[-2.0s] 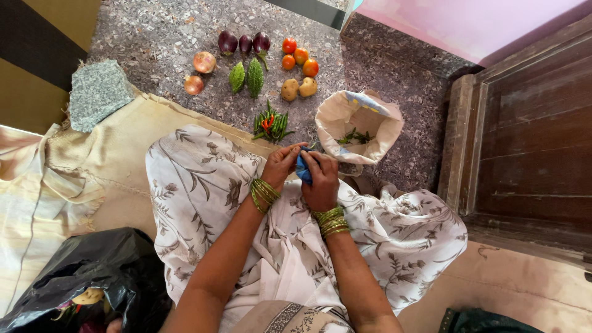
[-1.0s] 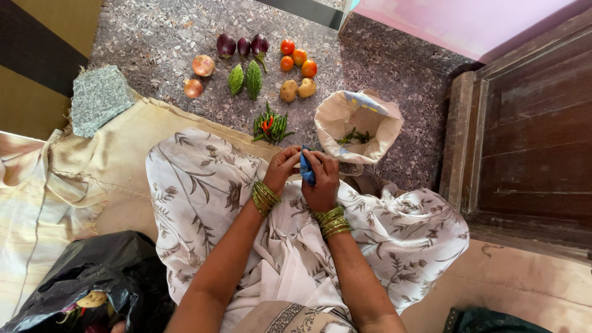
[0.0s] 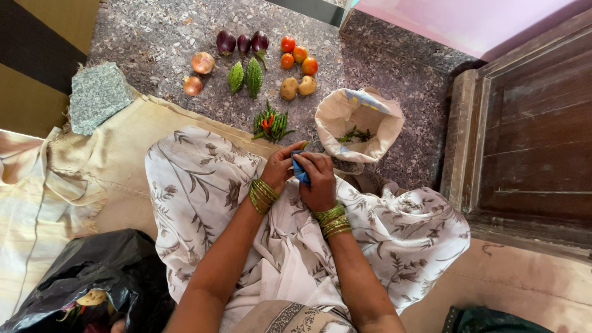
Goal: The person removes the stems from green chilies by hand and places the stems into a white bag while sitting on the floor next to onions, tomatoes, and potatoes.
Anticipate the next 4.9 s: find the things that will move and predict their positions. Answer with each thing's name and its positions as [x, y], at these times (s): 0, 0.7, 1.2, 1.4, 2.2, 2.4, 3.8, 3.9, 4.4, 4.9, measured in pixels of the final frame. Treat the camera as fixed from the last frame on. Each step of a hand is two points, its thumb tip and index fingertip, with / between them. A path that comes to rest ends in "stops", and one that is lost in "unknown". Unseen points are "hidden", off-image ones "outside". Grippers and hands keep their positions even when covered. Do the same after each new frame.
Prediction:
small blue cloth: [300, 168] [299, 166] [296, 170] [310, 165] [310, 165] [312, 165] [304, 167] [304, 171] [301, 170] [310, 169]
green chili: hidden hidden [296, 148] [297, 153] [302, 171] [303, 173] [279, 120] hidden hidden hidden
left hand: [298, 157]/[303, 143] [297, 154]/[304, 142] [293, 151]/[298, 136] [304, 160]/[313, 154] [304, 159]/[313, 154] [307, 162]/[315, 155] [282, 118]/[279, 109] [311, 113]/[311, 111] [372, 141]/[372, 136] [368, 120]/[369, 122]
right hand: [305, 176]/[297, 155] [306, 176]/[300, 156] [302, 178]/[295, 159] [311, 171]/[310, 151] [312, 174]/[310, 152] [313, 171]/[311, 151] [308, 174]/[302, 157] [305, 174]/[304, 160] [305, 182]/[303, 171] [303, 190]/[303, 183]

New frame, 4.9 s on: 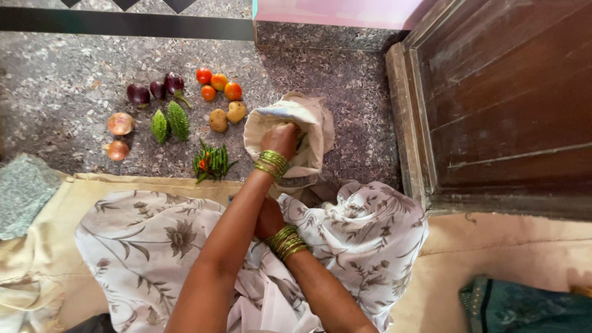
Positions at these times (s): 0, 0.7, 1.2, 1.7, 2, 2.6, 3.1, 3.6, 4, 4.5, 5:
small blue cloth: [242, 202] [253, 196] [253, 198] [258, 192] [232, 205] [236, 202] [260, 193] [246, 196] [255, 188] [235, 200] [229, 205]
green chili: hidden [234, 180] [244, 190] [239, 181] [227, 191] [232, 190] [239, 188] [240, 191] [236, 184] [242, 190] [229, 197]
left hand: [292, 132]/[294, 133] [227, 189]/[228, 182] [241, 195]/[241, 189] [233, 188]/[236, 191] [232, 189]/[234, 190] [234, 191]/[235, 191] [233, 195]/[229, 191] [231, 193]/[236, 193] [229, 193]/[232, 190] [234, 197]/[240, 186] [233, 196]/[240, 185]
right hand: [250, 221]/[249, 213] [247, 190]/[246, 180] [245, 189]/[244, 182] [253, 189]/[257, 181] [233, 208]/[227, 195] [237, 202]/[229, 188] [256, 179]/[255, 175] [237, 190]/[237, 183] [251, 182]/[252, 173] [234, 200]/[228, 186] [227, 204]/[221, 190]

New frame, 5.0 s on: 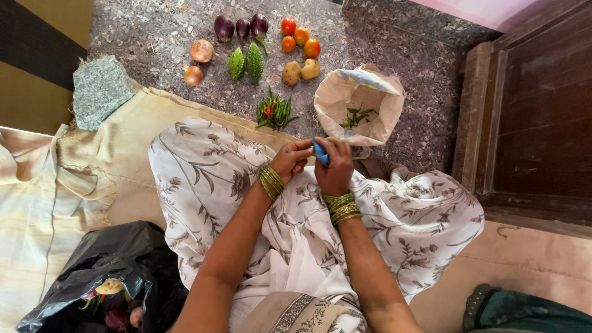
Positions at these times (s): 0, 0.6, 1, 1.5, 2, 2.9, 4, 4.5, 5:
small blue cloth: [321, 154] [322, 152] [330, 149] [333, 147] [331, 145] [319, 156] [337, 153] [341, 147] [317, 153]
green chili: [314, 148] [315, 149] [318, 143] [289, 121] hidden hidden hidden hidden hidden
left hand: [311, 150]/[318, 141] [312, 152]/[319, 143] [311, 150]/[318, 141] [286, 130]/[286, 124] [280, 115]/[275, 111] [302, 127]/[318, 120] [311, 143]/[313, 141] [311, 144]/[315, 139] [307, 141]/[309, 139]
right hand: [319, 153]/[319, 138] [321, 152]/[321, 138] [327, 149]/[329, 133] [329, 147]/[331, 133] [327, 146]/[329, 131] [308, 152]/[315, 146] [330, 141]/[332, 138] [337, 145]/[344, 133] [314, 153]/[315, 140]

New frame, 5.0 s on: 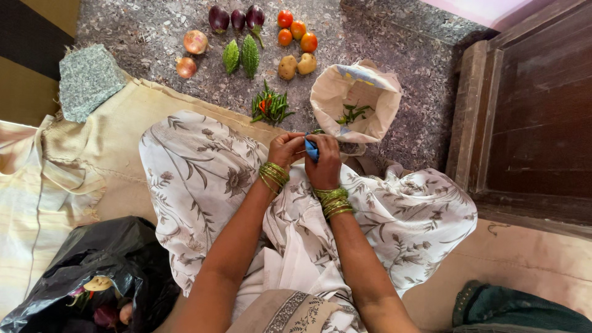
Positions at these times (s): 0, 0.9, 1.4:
left hand: [301, 137]/[302, 135] [309, 145]/[315, 132] [308, 140]/[313, 126]

